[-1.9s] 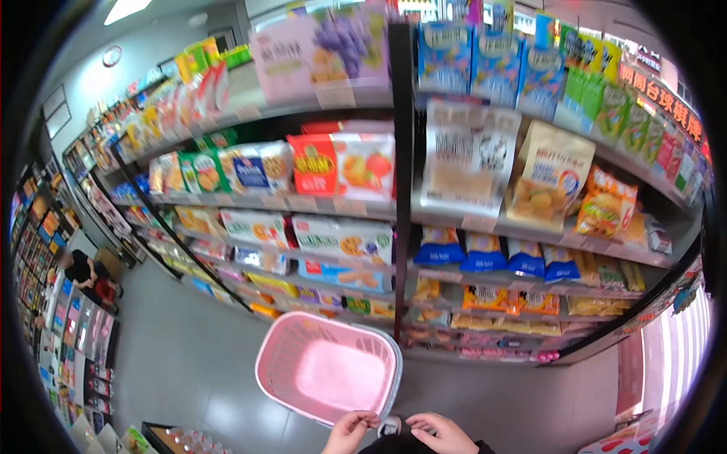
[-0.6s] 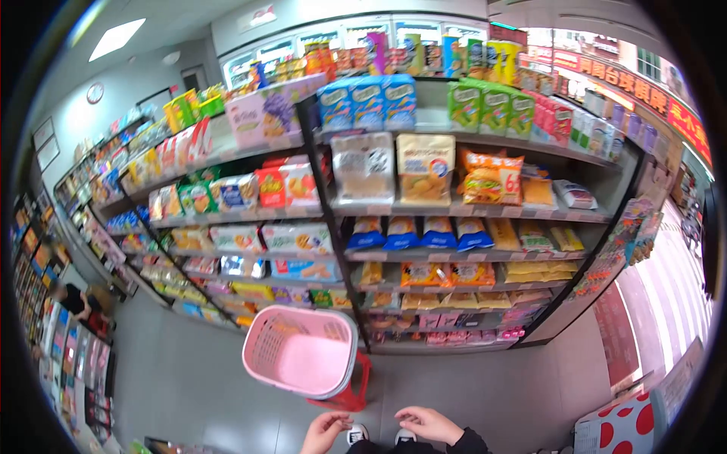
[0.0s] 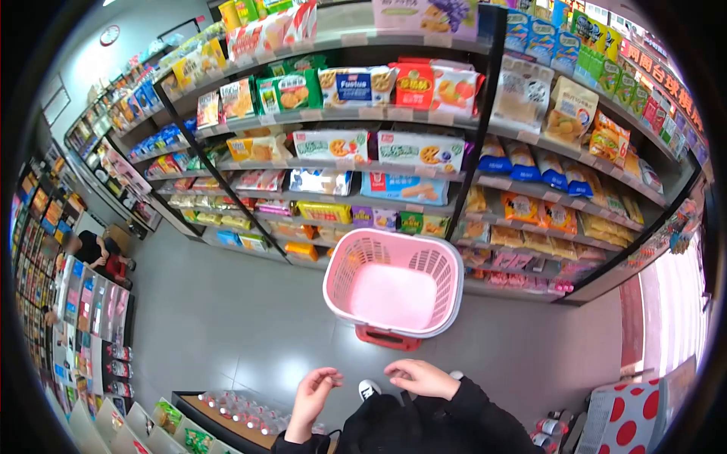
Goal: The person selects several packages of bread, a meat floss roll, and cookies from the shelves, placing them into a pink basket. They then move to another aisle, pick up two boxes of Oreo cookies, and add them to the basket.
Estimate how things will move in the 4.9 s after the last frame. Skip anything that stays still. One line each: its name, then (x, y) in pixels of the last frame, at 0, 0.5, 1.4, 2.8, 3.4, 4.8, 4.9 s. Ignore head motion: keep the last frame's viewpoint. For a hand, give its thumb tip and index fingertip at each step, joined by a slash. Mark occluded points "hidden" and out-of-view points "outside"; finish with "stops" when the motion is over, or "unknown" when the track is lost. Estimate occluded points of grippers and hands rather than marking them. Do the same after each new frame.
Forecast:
pink plastic basket: (392, 284) (392, 284) (392, 284) (331, 283) (256, 261) (113, 166) (113, 166)
red plastic stool: (386, 337) (386, 337) (386, 337) (322, 276) (271, 254) (215, 242) (211, 241)
left hand: (330, 378)/(335, 371) (259, 328)/(263, 322) (251, 218)/(256, 219) (212, 261)/(215, 262) (184, 251)/(187, 252) (156, 196)/(162, 192) (151, 188)/(157, 184)
right hand: (395, 381)/(390, 372) (317, 343)/(316, 338) (282, 249)/(284, 248) (312, 291)/(318, 289) (256, 271)/(258, 269) (156, 192)/(161, 188) (153, 184)/(158, 176)

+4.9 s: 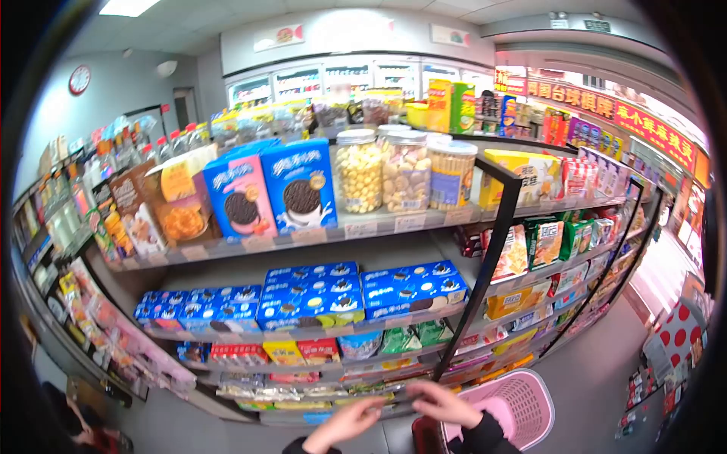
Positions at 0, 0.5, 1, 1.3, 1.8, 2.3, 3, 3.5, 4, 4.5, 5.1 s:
slim blue Oreo box: (416, 299) (410, 293) (403, 296) (406, 287) (409, 349) (407, 451) outside (493, 435) (479, 419) (467, 418) (464, 417)
left hand: (379, 414)/(384, 400) (397, 304)/(393, 287) (393, 311)/(389, 287) (397, 304)/(392, 277) (380, 370)/(387, 338) outside/(396, 437) outside/(483, 445) (489, 442)/(488, 428) (468, 421)/(469, 415) (467, 428)/(460, 424) (477, 423)/(476, 419)
right hand: (416, 404)/(410, 386) (436, 302)/(429, 280) (437, 304)/(428, 277) (440, 297)/(435, 270) (443, 355)/(439, 332) outside/(432, 440) outside/(512, 442) (515, 431)/(509, 420) (487, 417)/(484, 412) (475, 412)/(474, 408) (492, 427)/(486, 422)

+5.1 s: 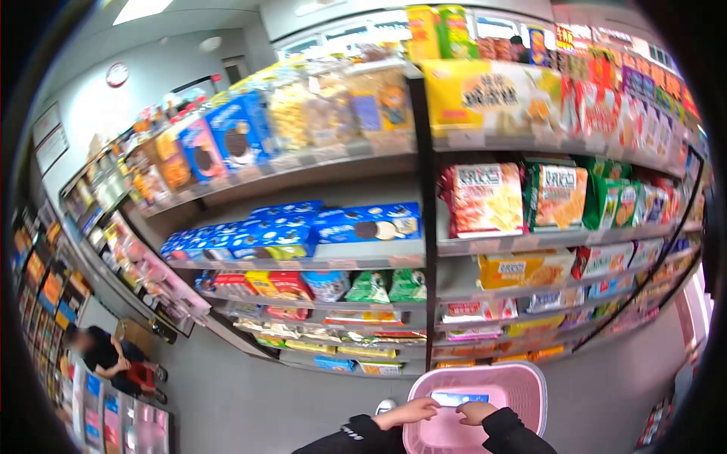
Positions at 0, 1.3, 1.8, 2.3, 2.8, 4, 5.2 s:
slim blue Oreo box: (368, 224) (357, 202) (366, 341) (459, 436) (467, 406) (457, 401) (457, 401)
left hand: (436, 411)/(440, 406) (323, 216)/(324, 193) (315, 345)/(324, 321) (434, 433)/(442, 424) (451, 405)/(455, 399) (415, 449)/(418, 436) (246, 253)/(236, 230)
right hand: (459, 422)/(458, 414) (394, 205)/(391, 196) (404, 358)/(401, 333) (483, 446)/(484, 428) (491, 407)/(488, 399) (462, 451)/(465, 430) (288, 259)/(286, 230)

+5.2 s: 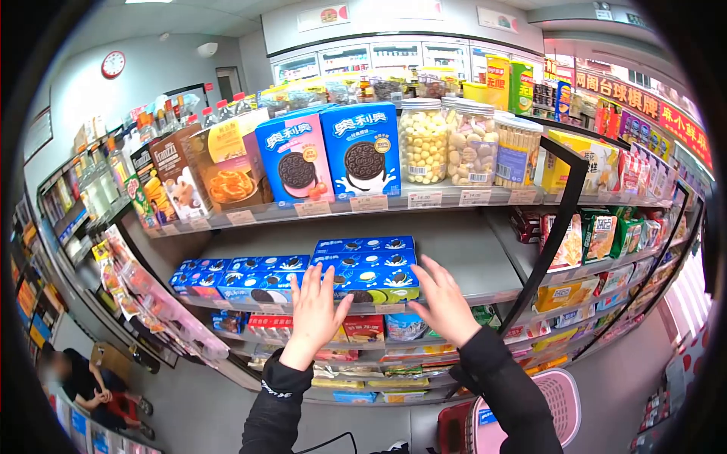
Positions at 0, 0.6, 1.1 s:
blue and green Oreo box: (369, 284) (371, 284) (381, 274)
left hand: (346, 298)/(331, 271) (351, 300)/(339, 271) (345, 297)/(343, 262)
right hand: (416, 304)/(420, 273) (408, 297)/(413, 267) (436, 289)/(438, 258)

